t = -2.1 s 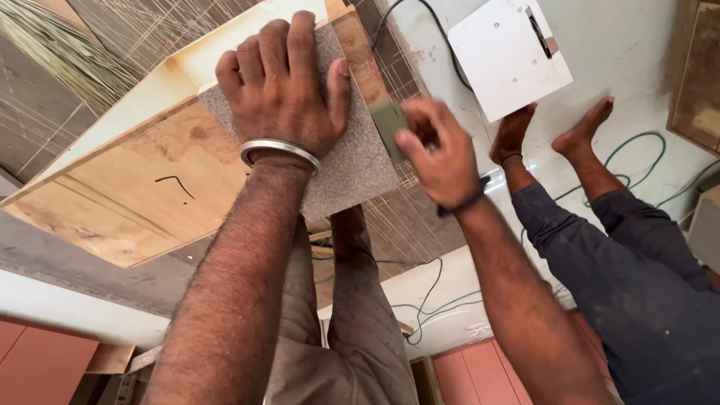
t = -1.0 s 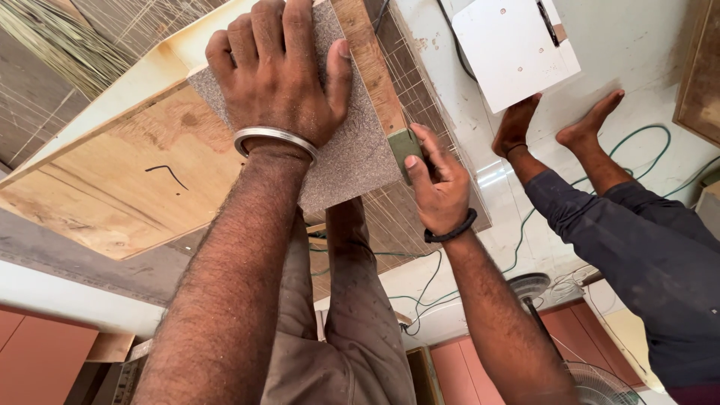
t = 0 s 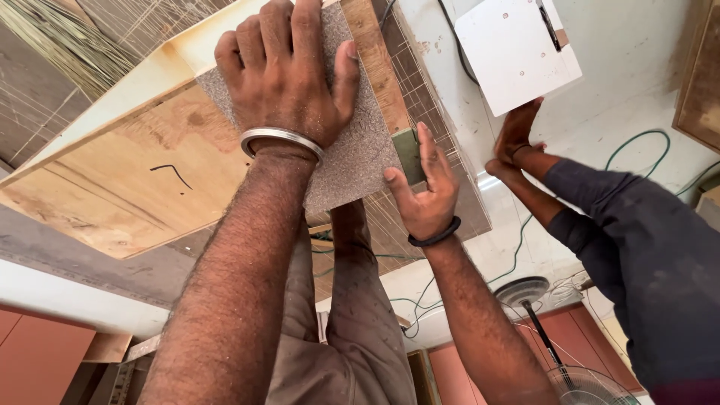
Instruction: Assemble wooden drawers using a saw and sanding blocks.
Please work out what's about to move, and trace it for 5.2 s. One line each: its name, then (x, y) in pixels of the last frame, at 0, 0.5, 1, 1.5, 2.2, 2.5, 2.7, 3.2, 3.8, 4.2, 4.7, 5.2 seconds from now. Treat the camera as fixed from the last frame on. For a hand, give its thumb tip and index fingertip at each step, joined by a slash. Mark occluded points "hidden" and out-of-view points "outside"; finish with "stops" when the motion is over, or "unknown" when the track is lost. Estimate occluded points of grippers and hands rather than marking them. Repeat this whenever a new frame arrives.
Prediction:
green sanding block: (409, 156) (427, 150) (415, 135) (441, 166) (418, 117) (418, 117) (418, 117) hidden hidden hidden hidden hidden
grey speckled laminated board: (306, 113) (306, 113) (310, 106) (310, 92) hidden hidden hidden (349, 88) stops
teal circular saw with white base plate: (518, 53) (518, 53) (518, 53) (518, 53) (518, 53) (518, 53) (504, 41) (497, 27) (602, 144) (557, 183) (545, 178) (518, 168)
left hand: (329, 49)/outside (357, 75)/(340, 3) (367, 55)/outside (355, 67)/outside (381, 27)/outside (369, 25)/outside (359, 38)/outside (399, 67)/(369, 19) (392, 84)/(378, 30) (395, 77)/(381, 27) (392, 72)/(375, 28) (391, 69)/(375, 25)
right hand: (386, 170)/(424, 123) (406, 155)/(447, 122) (364, 151)/(439, 120) (441, 159)/(449, 160) (540, 134)/(536, 134) (580, 89)/(564, 90) (569, 80)/(558, 79) (539, 18)/(528, 20) (638, 183)/(604, 168) (601, 242)/(568, 225) (569, 260)/(546, 227) (538, 259)/(513, 222)

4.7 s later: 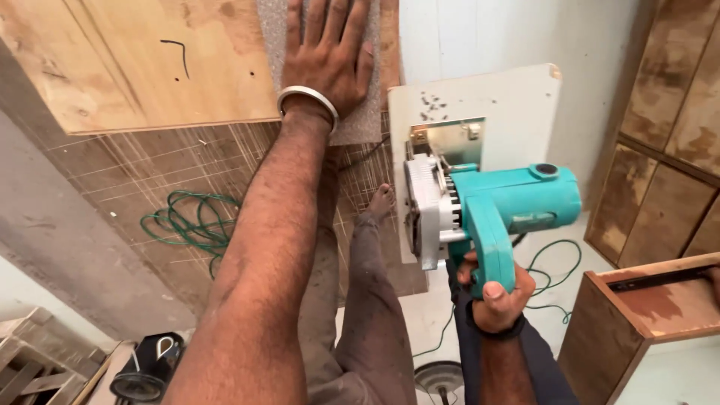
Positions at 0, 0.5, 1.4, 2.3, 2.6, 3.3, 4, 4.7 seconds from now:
teal circular saw with white base plate: (484, 202) (456, 179) (464, 147) (438, 129) (413, 129) (395, 124) (395, 113) (395, 95)
left hand: (366, 47)/outside (366, 41)/outside (364, 44)/outside (355, 49)/outside (353, 44)/outside (348, 42)/outside (346, 45)/outside (348, 51)/outside
right hand: (497, 283)/(476, 256) (467, 268)/(445, 240) (473, 237)/(451, 226) (467, 217)/(447, 206) (460, 208)/(440, 200) (448, 198)/(431, 190) (448, 187)/(433, 179) (447, 170)/(432, 165)

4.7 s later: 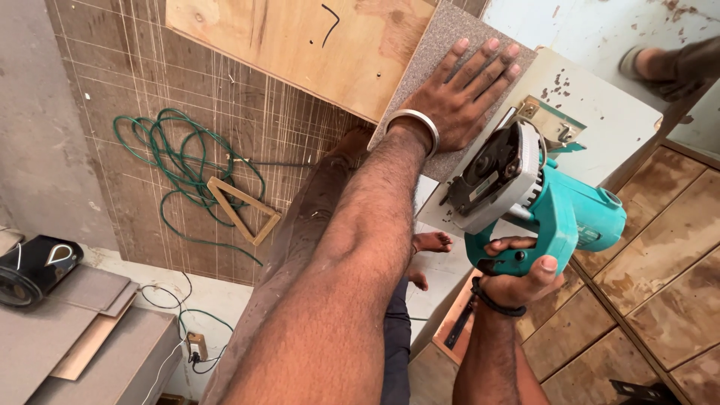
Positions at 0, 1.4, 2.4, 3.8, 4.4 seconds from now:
teal circular saw with white base plate: (538, 180) (581, 145) (533, 253) (480, 164) (503, 161)
left hand: (487, 109)/(515, 66) (483, 114)/(511, 73) (488, 125)/(520, 84) (482, 110)/(508, 135) (520, 125)/(532, 85)
right hand: (552, 262)/(518, 243) (613, 220)/(562, 200) (581, 308)/(566, 279) (472, 198)/(472, 194) (501, 202)/(494, 196)

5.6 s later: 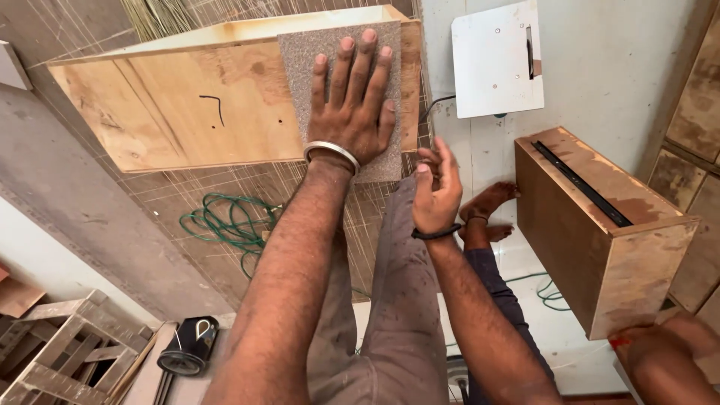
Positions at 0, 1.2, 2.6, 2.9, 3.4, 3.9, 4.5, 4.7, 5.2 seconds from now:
grey speckled laminated board: (343, 104) (343, 104) (357, 122) (274, 209) (285, 307) (244, 262) (257, 217) (251, 225) (264, 257)
plywood drawer marked 7: (236, 99) (236, 99) (236, 99) (236, 99) (236, 99) (315, 78) (331, 89) (330, 93) (317, 125)
left hand: (385, 100)/(382, 49) (385, 99)/(382, 58) (388, 122)/(357, 64) (248, 212)/(261, 194) (296, 295)/(311, 296) (256, 250)/(294, 212) (269, 196)/(286, 160) (264, 201)/(287, 167) (274, 240)/(289, 215)
right hand: (426, 167)/(438, 138) (395, 167)/(418, 137) (411, 186)/(404, 187) (328, 274)/(333, 258) (230, 158)/(243, 136) (291, 37)/(334, 40) (305, 29)/(347, 35) (277, 66)/(327, 56) (222, 175)/(262, 162)

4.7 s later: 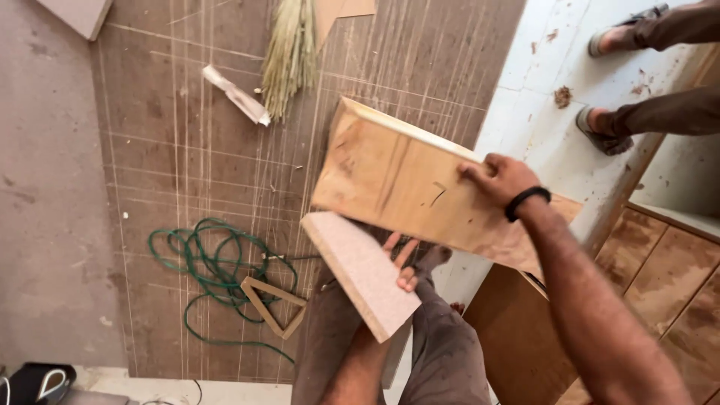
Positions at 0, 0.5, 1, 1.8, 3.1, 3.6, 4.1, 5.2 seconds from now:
grey speckled laminated board: (360, 275) (330, 308) (345, 266) (549, 174) hidden hidden outside (594, 96)
plywood drawer marked 7: (439, 189) (422, 203) (452, 216) (498, 188) (557, 219) stops
left hand: (366, 255)/(396, 233) (338, 293)/(354, 272) (337, 261)/(382, 244) (583, 143)/(523, 141) unknown
right hand: (464, 168)/(488, 175) (378, 224)/(400, 224) (497, 186)/(482, 210) (553, 227)/(514, 198) (372, 321)/(373, 321) (349, 285)/(347, 275) (417, 273)/(419, 261) (580, 351)/(588, 332)

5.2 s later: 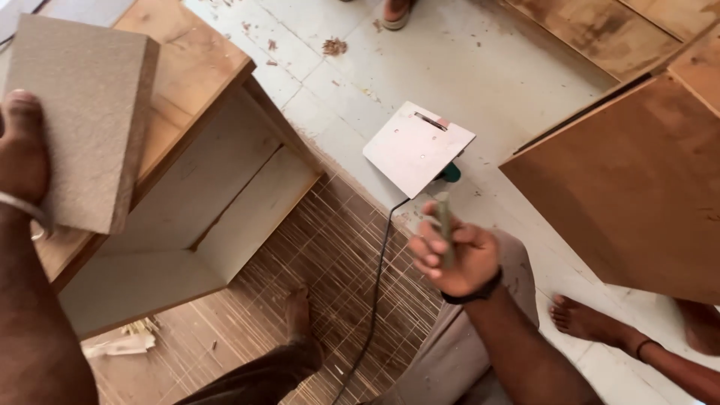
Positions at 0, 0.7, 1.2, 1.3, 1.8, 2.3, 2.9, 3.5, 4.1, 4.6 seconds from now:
green sanding block: (444, 228) (294, 190) (146, 164) (198, 184) (230, 183) (215, 189) (222, 184) (220, 197) (226, 199) (221, 196)
grey speckled laminated board: (76, 124) (70, 166) (14, 188) (17, 186) (123, 162) (100, 185) (116, 174) (104, 178) (109, 185) (103, 182)
left hand: (11, 87)/(24, 117) outside (45, 254)/outside (37, 245)/outside (95, 198)/(30, 215) (87, 171)/(24, 128) (95, 156)/(49, 152) (85, 153)/(41, 159) (90, 162)/(46, 163) (83, 156)/(44, 156)
right hand: (454, 233)/(420, 208) (308, 169)/(277, 173) (103, 159)/(176, 140) (174, 174)/(223, 159) (217, 181)/(243, 167) (219, 193)/(226, 168) (209, 193)/(239, 164) (189, 217)/(233, 177) (217, 193)/(245, 179) (187, 230)/(232, 174)

